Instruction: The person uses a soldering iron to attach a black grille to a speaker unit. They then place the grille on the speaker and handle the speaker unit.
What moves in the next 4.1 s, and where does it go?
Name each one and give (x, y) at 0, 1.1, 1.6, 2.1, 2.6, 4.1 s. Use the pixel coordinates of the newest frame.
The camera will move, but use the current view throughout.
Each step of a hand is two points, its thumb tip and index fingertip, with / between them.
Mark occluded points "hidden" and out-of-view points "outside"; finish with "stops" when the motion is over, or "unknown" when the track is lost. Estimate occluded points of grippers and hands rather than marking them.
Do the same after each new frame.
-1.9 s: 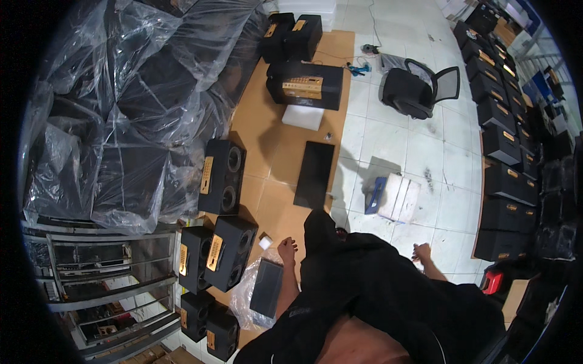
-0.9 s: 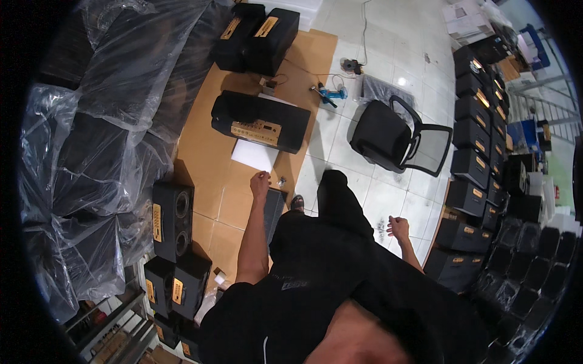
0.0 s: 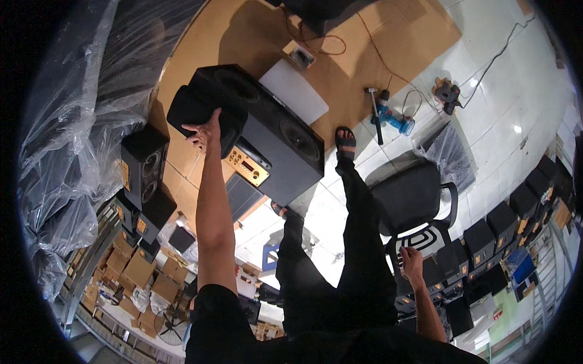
black speaker with gold control panel: (264, 132) (250, 134) (252, 139) (271, 117) (291, 141) (267, 141)
black zippered case: (206, 118) (363, 106) stops
left hand: (220, 110)/(181, 129) (261, 150)/(244, 154) (299, 206)/(323, 193) (299, 195)/(320, 170) (347, 214)/(362, 201) (256, 186)/(264, 167)
right hand: (402, 248)/(400, 254) (367, 111)/(368, 107) (251, 150)/(242, 147) (274, 124)/(266, 120) (273, 200)/(266, 190) (224, 103)/(224, 95)

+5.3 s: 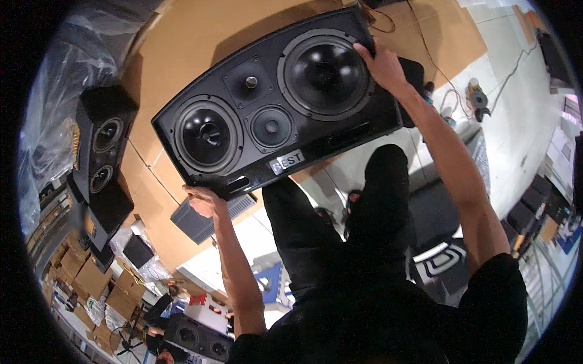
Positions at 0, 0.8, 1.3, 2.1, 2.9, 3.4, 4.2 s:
black speaker with gold control panel: (276, 107) (265, 88) (263, 97) (274, 89) (248, 136) stops
black mesh speaker grille: (208, 217) (208, 217) (209, 223) (200, 217) (156, 291) (296, 272) (252, 128)
left hand: (185, 186)/(196, 188) (240, 203)/(245, 199) (235, 207)/(235, 203) (225, 204)/(222, 202) (231, 332)/(215, 324) (211, 252)/(201, 227) (200, 84)/(205, 68)
right hand: (356, 50)/(370, 37) (371, 31)/(380, 32) (363, 37)/(369, 33) (387, 42)/(387, 36) (355, 106)/(260, 35) (450, 123)/(434, 123) (410, 88)/(405, 105)

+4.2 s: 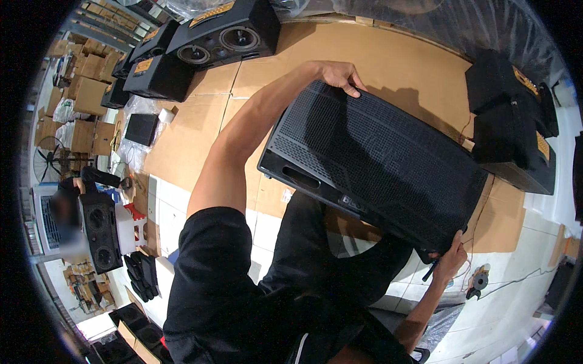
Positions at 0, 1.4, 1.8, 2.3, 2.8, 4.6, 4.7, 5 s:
black mesh speaker grille: (378, 162) (379, 151) (376, 144) (373, 138) (381, 149) hidden hidden hidden
blue cordless drill: (443, 269) (443, 269) (443, 269) (443, 269) (443, 269) (436, 253) stops
left hand: (357, 98)/(367, 92) (338, 119)/(336, 92) unknown
right hand: (461, 232)/(446, 241) (455, 203)/(455, 212) (470, 213)/(469, 205) (440, 275)/(432, 273) (415, 281)/(416, 279) (431, 253)/(439, 249) stops

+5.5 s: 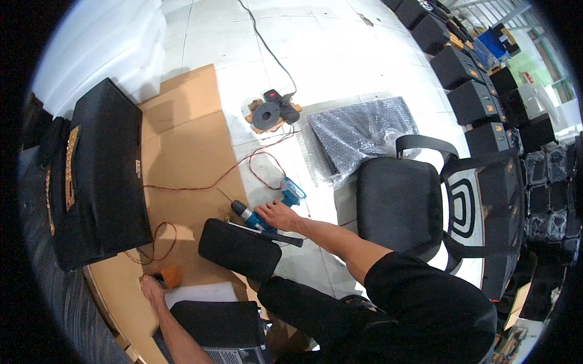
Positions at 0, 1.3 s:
blue cordless drill: (264, 213) (309, 265)
left hand: (153, 277)/(150, 278) outside
right hand: (269, 218)/(260, 208) (324, 229)/(304, 216)

